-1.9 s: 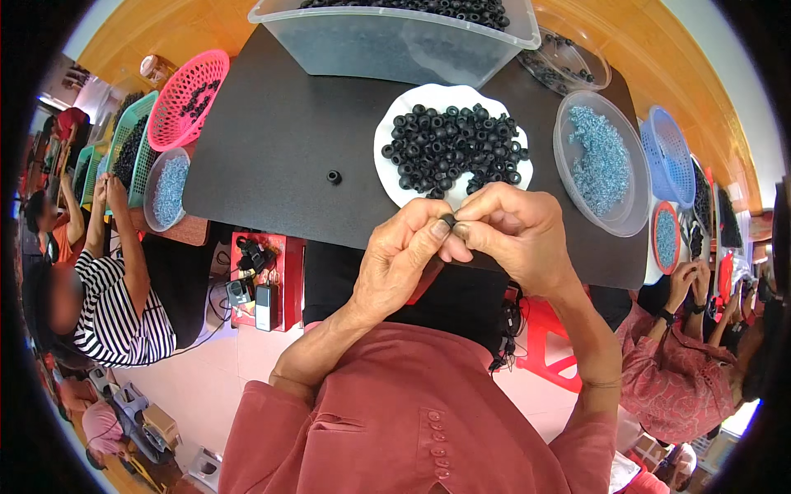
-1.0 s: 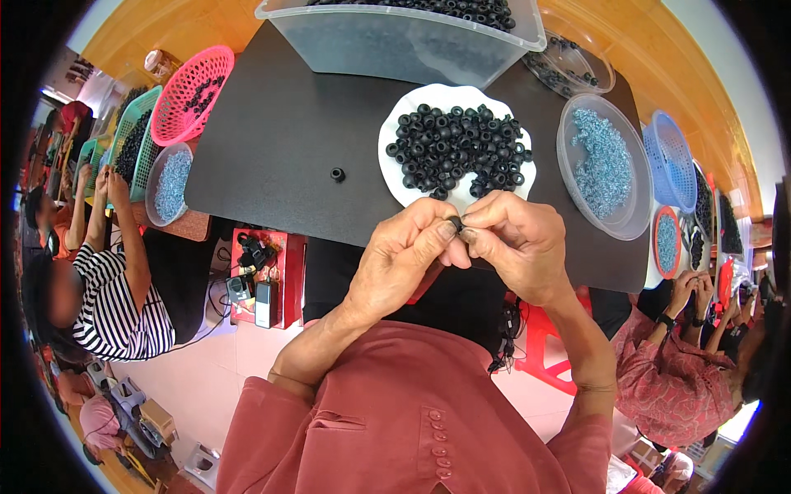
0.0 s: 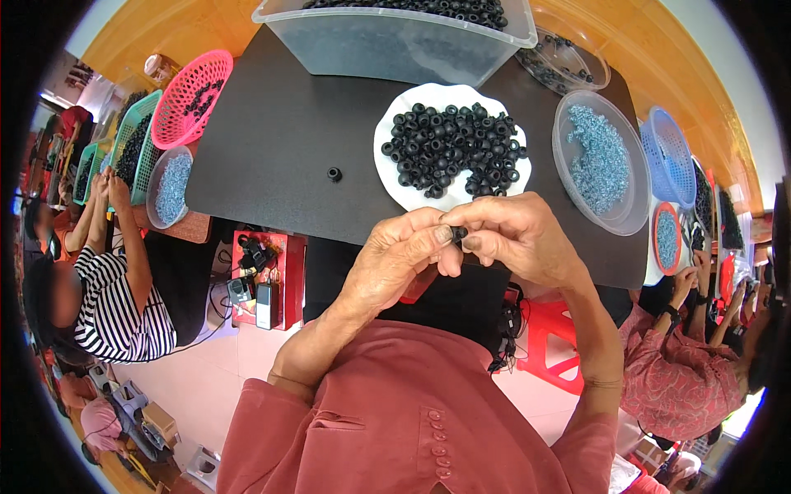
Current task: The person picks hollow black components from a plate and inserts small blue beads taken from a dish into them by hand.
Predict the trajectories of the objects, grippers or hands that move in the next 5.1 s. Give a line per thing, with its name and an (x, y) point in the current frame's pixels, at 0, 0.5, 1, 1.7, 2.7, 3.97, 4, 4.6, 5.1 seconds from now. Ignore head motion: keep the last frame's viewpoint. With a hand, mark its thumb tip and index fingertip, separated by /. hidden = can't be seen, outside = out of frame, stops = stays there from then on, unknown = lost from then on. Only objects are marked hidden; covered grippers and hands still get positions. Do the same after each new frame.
hollow black component: (457, 232) (447, 218) (461, 233) (458, 240) (447, 227) hidden hidden hidden hidden
hollow black component: (334, 174) (334, 174) (334, 174) (334, 174) (334, 174) (332, 179) (335, 183) (452, 225) (467, 218)
left hand: (438, 225)/(458, 239) (434, 216)/(457, 216) (444, 224)/(468, 230) (443, 230)/(463, 243) (433, 219)/(459, 231) (336, 194)/(335, 176) (339, 201)/(338, 184) (446, 240)/(461, 212) (457, 238)/(460, 209)
right hand: (464, 243)/(452, 223) (463, 232)/(461, 219) (458, 251)/(448, 220) (462, 249)/(468, 237) (456, 231)/(460, 230) (479, 211)/(476, 200) (470, 223)/(467, 213) (457, 234)/(459, 212) (473, 229)/(472, 217)

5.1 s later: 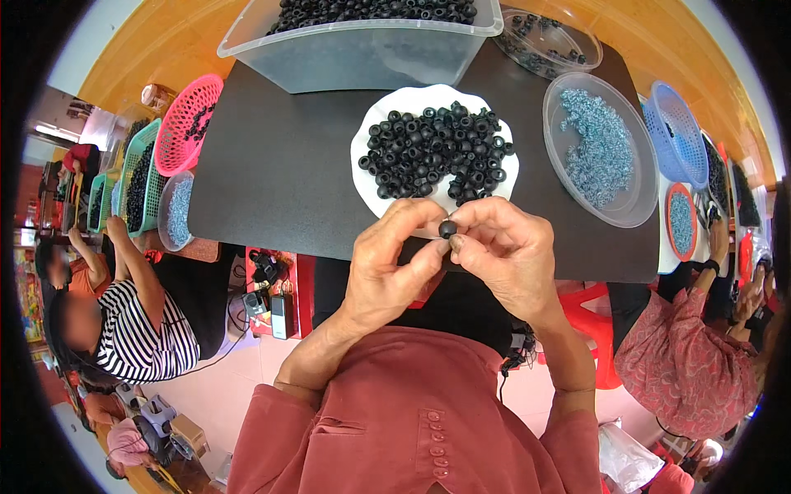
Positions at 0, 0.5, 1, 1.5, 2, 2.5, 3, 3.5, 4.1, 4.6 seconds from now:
hollow black component: (447, 228) (437, 243) (430, 234) (417, 228) (417, 230) (422, 232) stops
left hand: (442, 249)/(442, 218) (432, 259)/(432, 238) (422, 240)/(431, 226) (412, 235)/(419, 222) (412, 235)/(420, 226) (417, 237)/(426, 229) (418, 239)/(429, 229) (419, 240)/(430, 230) (420, 240)/(428, 229) (415, 244)/(426, 232)
right hand: (457, 239)/(455, 226) (455, 251)/(449, 237) (576, 128)/(572, 116) (570, 130)/(570, 125) (579, 128)/(571, 118) (570, 139)/(570, 132) (570, 134)/(572, 128) (570, 133)/(568, 128) (565, 132)/(558, 121) (564, 133)/(568, 133)

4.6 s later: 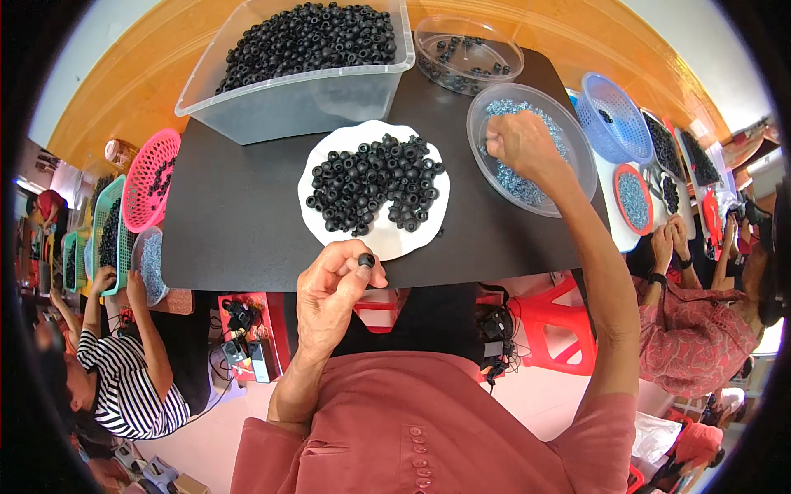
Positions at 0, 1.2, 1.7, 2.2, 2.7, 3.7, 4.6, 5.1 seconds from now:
hollow black component: (366, 261) (373, 258) (371, 285) (362, 283) (359, 283) (350, 276) (363, 271) (367, 268)
small black cap: hidden hidden hidden hidden (356, 228) (359, 244) (367, 271) (371, 269)
left hand: (362, 268)/(371, 255) (366, 265)/(375, 251) (368, 288)/(383, 280) (355, 285)/(367, 278) (352, 286)/(365, 278) (341, 278)/(357, 270) (356, 273)/(372, 266) (364, 272)/(373, 265)
right hand: (493, 143)/(498, 141) (388, 261)/(380, 250) (385, 290)/(383, 283) (379, 240)/(365, 225) (365, 234)/(363, 224) (368, 250)/(358, 235) (377, 267)/(371, 266) (386, 262)/(377, 259)

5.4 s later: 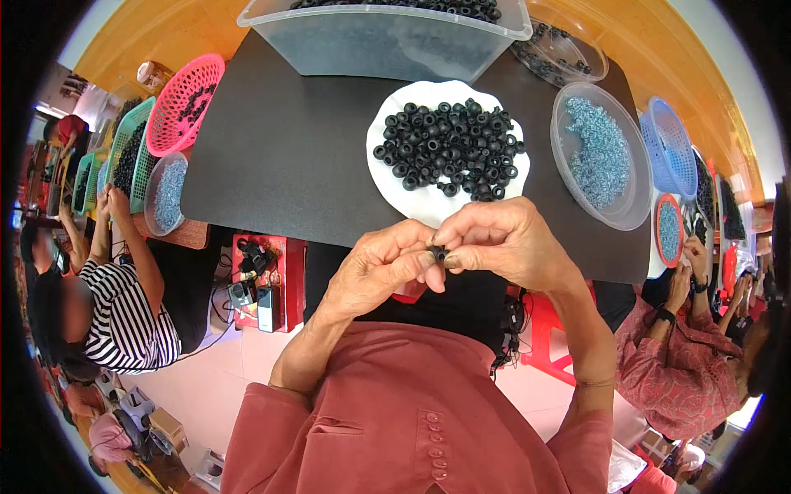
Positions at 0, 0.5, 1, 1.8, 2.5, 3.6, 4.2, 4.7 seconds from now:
hollow black component: (436, 253) (451, 276) (458, 268) (548, 108) (581, 31) hidden hidden hidden
left hand: (427, 248)/(440, 249) (439, 269)/(449, 280) (457, 267)/(460, 275) (432, 241)/(456, 249) (449, 252)/(463, 262) (445, 257)/(462, 263) (413, 206)/(429, 198) (423, 213)/(436, 191)
right hand: (452, 253)/(441, 244) (459, 285)/(442, 271) (461, 275)/(461, 267) (443, 258)/(440, 248) (584, 30)/(582, 35) (463, 201)/(463, 195) (448, 222)/(452, 200) (448, 231)/(448, 207)

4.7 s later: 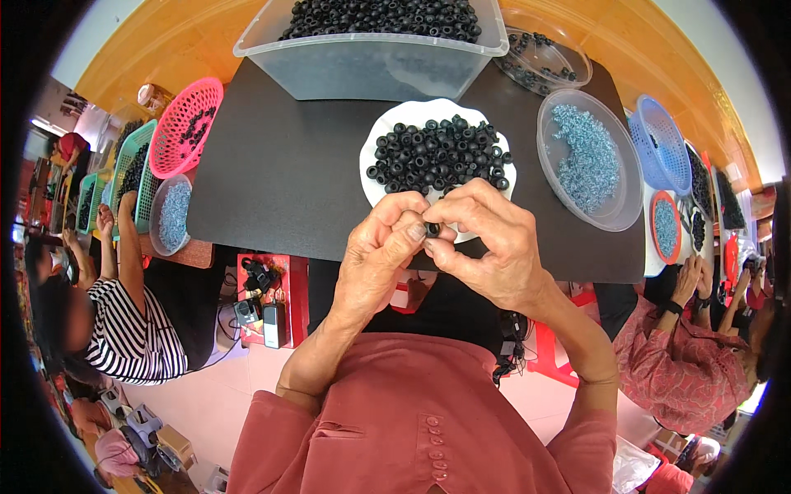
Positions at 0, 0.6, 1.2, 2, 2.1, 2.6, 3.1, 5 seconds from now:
hollow black component: (431, 230) (446, 239) (447, 249) (452, 251) (452, 254) (461, 263) (462, 263) (453, 242)
left hand: (413, 226)/(426, 204) (428, 236)/(454, 240) (427, 242)/(457, 243) (435, 249)/(461, 244) (436, 249)/(458, 244) (449, 261)/(468, 257) (448, 260)/(467, 256) (434, 238)/(461, 237)
right hand: (438, 242)/(436, 219) (447, 257)/(444, 226) (446, 260)/(448, 236) (455, 261)/(453, 235) (462, 261)/(459, 236) (557, 155)/(554, 145) (554, 152)/(553, 148) (474, 238)/(469, 230)

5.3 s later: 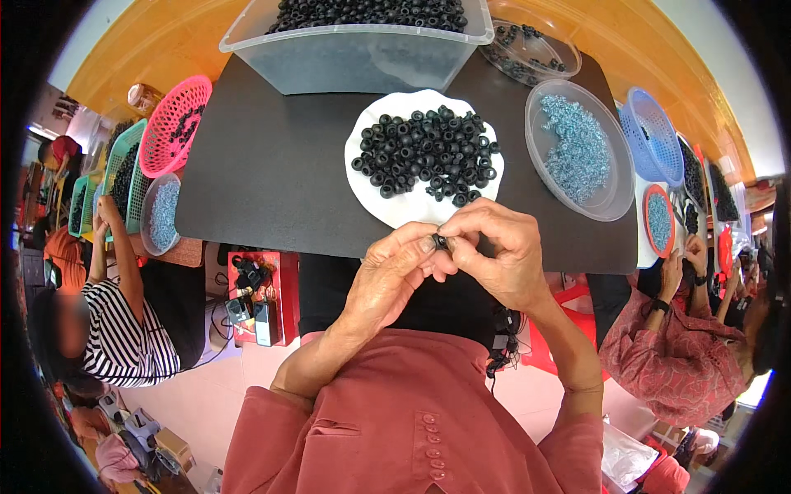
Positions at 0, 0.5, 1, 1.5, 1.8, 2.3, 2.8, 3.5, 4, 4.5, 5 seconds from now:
hollow black component: (439, 241) (431, 246) (411, 239) (406, 235) (413, 237) (418, 241) (420, 240) (422, 244) (426, 247) (434, 251) (427, 247)
small black cap: hidden hidden hidden (429, 204) (422, 228) (425, 238) hidden hidden hidden hidden hidden
left hand: (421, 240)/(448, 237) (418, 245)/(443, 241) (395, 239)/(418, 231) (388, 235)/(413, 229) (395, 236)/(421, 232) (400, 237)/(426, 236) (401, 236)/(427, 235) (407, 236)/(430, 241) (409, 237)/(435, 247) (425, 244)/(446, 256) (414, 236)/(440, 250)
right hand: (454, 241)/(450, 229) (443, 241)/(445, 233) (439, 203)/(441, 202) (436, 216)/(434, 203) (431, 229)/(420, 224) (436, 237)/(425, 228) (437, 242)/(427, 232) (436, 251)/(424, 237) (437, 259)/(418, 242) (437, 257)/(437, 247) (435, 255)/(430, 241)

